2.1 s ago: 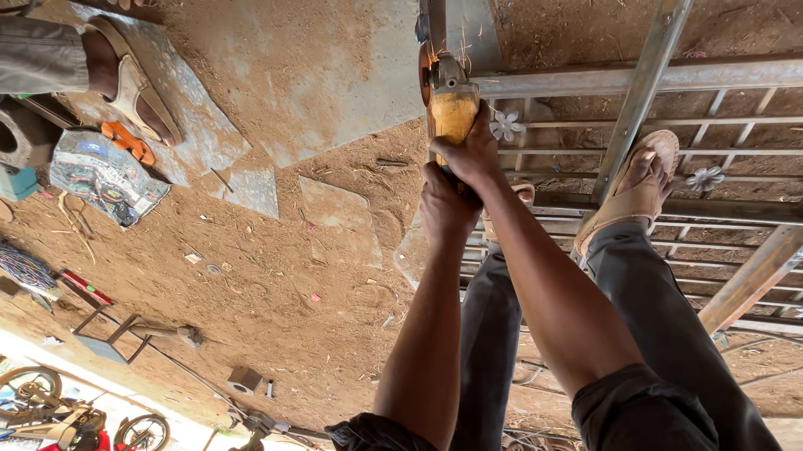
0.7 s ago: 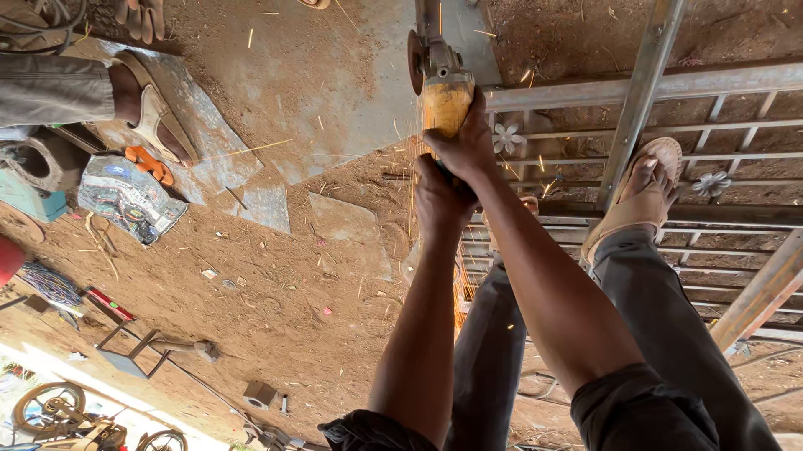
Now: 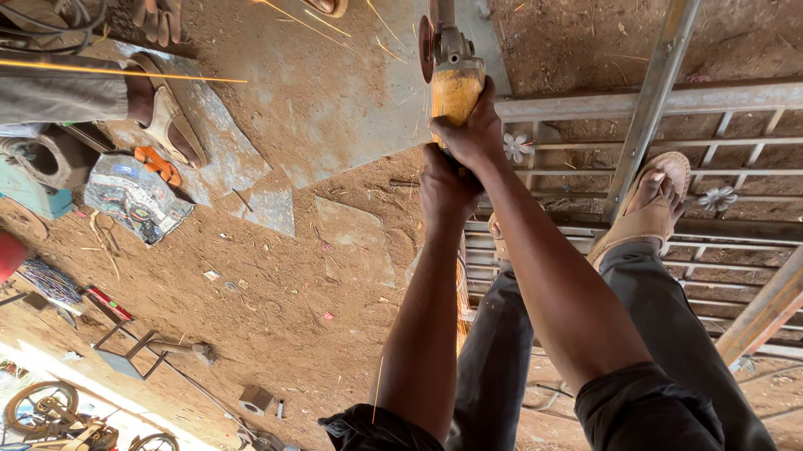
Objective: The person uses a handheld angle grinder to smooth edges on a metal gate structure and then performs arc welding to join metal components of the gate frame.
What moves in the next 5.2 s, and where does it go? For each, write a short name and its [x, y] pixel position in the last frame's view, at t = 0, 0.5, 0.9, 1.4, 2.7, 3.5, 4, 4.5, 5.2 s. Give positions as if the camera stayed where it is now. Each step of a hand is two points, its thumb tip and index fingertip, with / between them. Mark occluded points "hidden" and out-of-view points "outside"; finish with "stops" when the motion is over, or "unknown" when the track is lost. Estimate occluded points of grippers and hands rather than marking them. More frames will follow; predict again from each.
yellow angle grinder: [457, 93] [458, 96] [462, 119] [456, 111] [456, 106] [466, 101] [463, 131] [468, 117] [461, 157]
left hand: [480, 166]/[445, 158] [481, 171]/[445, 161] [482, 193]/[446, 184] [478, 179]/[443, 174] [477, 189]/[438, 174] [481, 183]/[445, 169] [481, 199]/[448, 190] [492, 181]/[455, 182] [486, 221]/[447, 217]
right hand: [436, 119]/[487, 73] [435, 120]/[488, 75] [442, 146]/[494, 104] [436, 135]/[489, 91] [435, 137]/[494, 100] [443, 126]/[498, 94] [443, 161]/[484, 127] [443, 143]/[483, 117] [439, 187]/[464, 152]

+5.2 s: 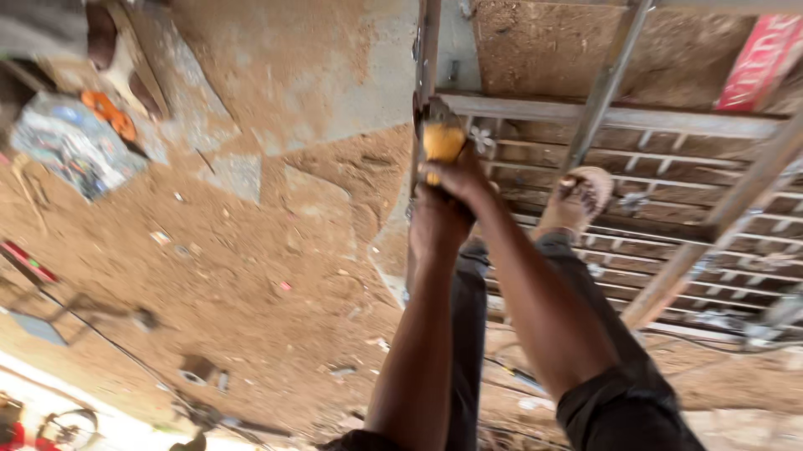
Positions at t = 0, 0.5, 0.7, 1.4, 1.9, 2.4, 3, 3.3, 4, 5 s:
yellow angle grinder: [442, 143] [380, 315] [369, 370] outside outside [381, 411] [396, 372] stops
left hand: [464, 198]/[429, 195] [434, 354]/[391, 326] [437, 403]/[404, 377] outside outside [393, 422]/[371, 402] [402, 384]/[388, 374] stops
right hand: [420, 169]/[442, 140] [403, 299]/[420, 265] [399, 351]/[409, 324] outside outside [377, 394]/[398, 372] [388, 362]/[408, 341] [388, 362]/[409, 342] [392, 360]/[413, 342] [390, 353]/[410, 337]

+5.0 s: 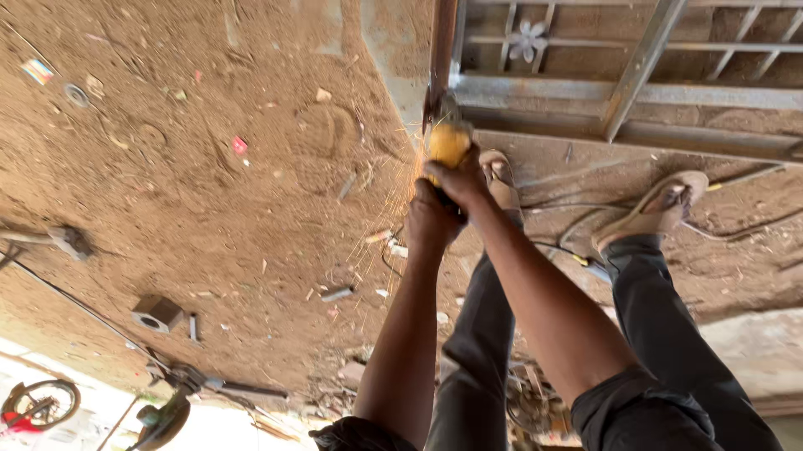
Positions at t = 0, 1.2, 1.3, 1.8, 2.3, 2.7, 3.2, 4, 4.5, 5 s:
yellow angle grinder: [447, 144] [482, 377] [474, 394] [407, 268] [370, 202] [367, 208] [318, 187] stops
welding electrode holder: [598, 271] [598, 271] [598, 271] [598, 271] [598, 271] [598, 271] [598, 271] [598, 271] [598, 271] [656, 308]
left hand: [462, 206]/[431, 190] [516, 420]/[476, 364] [518, 429]/[488, 385] [434, 295]/[415, 286] [410, 224]/[379, 231] [407, 226]/[375, 240] [461, 268]/[444, 258] [507, 374]/[495, 355] [453, 374]/[443, 362] [457, 404]/[446, 389]
right hand: [425, 161]/[459, 142] [474, 367]/[471, 321] [468, 384]/[465, 331] [508, 383]/[508, 344] [522, 356]/[524, 325] [537, 353]/[539, 325] [541, 331]/[541, 309] [574, 323]/[565, 314] [608, 266]/[590, 266] [652, 310]/[637, 302]

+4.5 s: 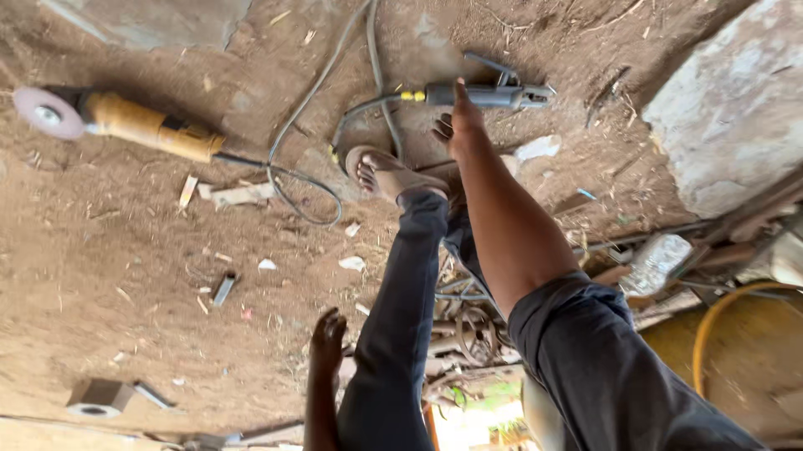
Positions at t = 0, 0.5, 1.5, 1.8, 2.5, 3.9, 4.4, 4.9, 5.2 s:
welding electrode holder: [487, 95] [511, 78] hidden hidden hidden hidden hidden hidden hidden
left hand: [341, 321]/[335, 313] [338, 356]/[324, 345] unknown
right hand: [456, 87]/[447, 104] [483, 88]/[463, 91] unknown

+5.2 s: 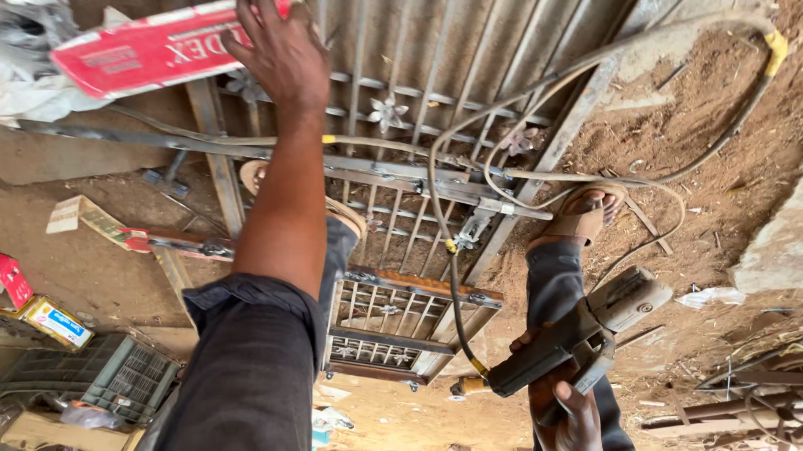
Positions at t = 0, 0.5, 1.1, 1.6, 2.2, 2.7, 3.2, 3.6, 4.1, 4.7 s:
welding electrode holder: [578, 331] [587, 318] [651, 388] outside outside outside outside outside outside [399, 425]
red Weldex electrode box: [179, 48] [253, 139] [253, 139] [253, 139] [253, 139] [253, 139] [253, 139] [253, 139] hidden hidden
welding electrode rod: hidden hidden [501, 309] outside outside outside outside outside outside [365, 405]
left hand: [309, 36]/[297, 17] [348, 37]/[357, 4] [541, 287]/[554, 272] outside outside outside outside outside outside [395, 449]/[401, 433]
right hand: [561, 385]/[549, 324] [582, 375]/[550, 314] outside/[608, 366] outside outside outside outside outside outside [403, 434]/[398, 423]

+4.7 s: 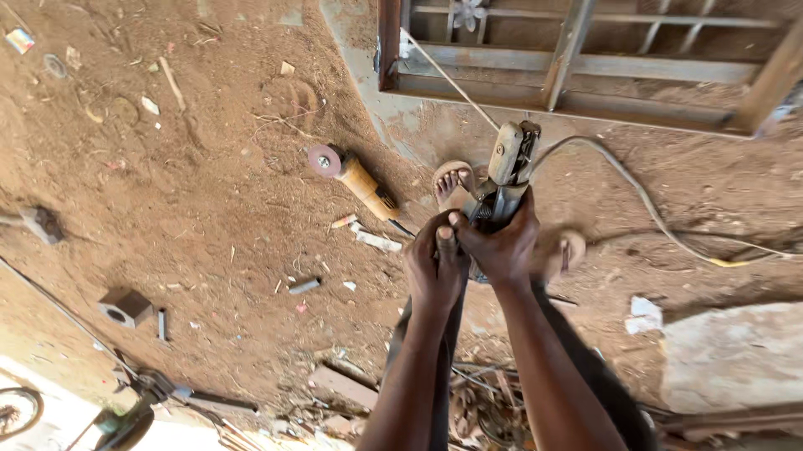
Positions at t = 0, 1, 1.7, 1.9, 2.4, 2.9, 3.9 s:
welding electrode holder: [503, 185] [461, 207] [461, 208] [464, 206] [469, 204] [457, 213] [459, 206]
welding electrode rod: [452, 80] [424, 116] [428, 116] [429, 115] [428, 116] [421, 125] [424, 115]
left hand: [448, 225]/[454, 213] [436, 259]/[409, 236] [438, 266]/[406, 241] [434, 263]/[409, 241] [442, 264]/[417, 239] [442, 264]/[414, 235] [440, 259]/[408, 234]
right hand: [457, 216]/[495, 183] [428, 224]/[453, 201] [426, 226]/[453, 207] [427, 224]/[453, 205] [435, 222]/[459, 200] [424, 234]/[455, 204] [422, 226]/[448, 207]

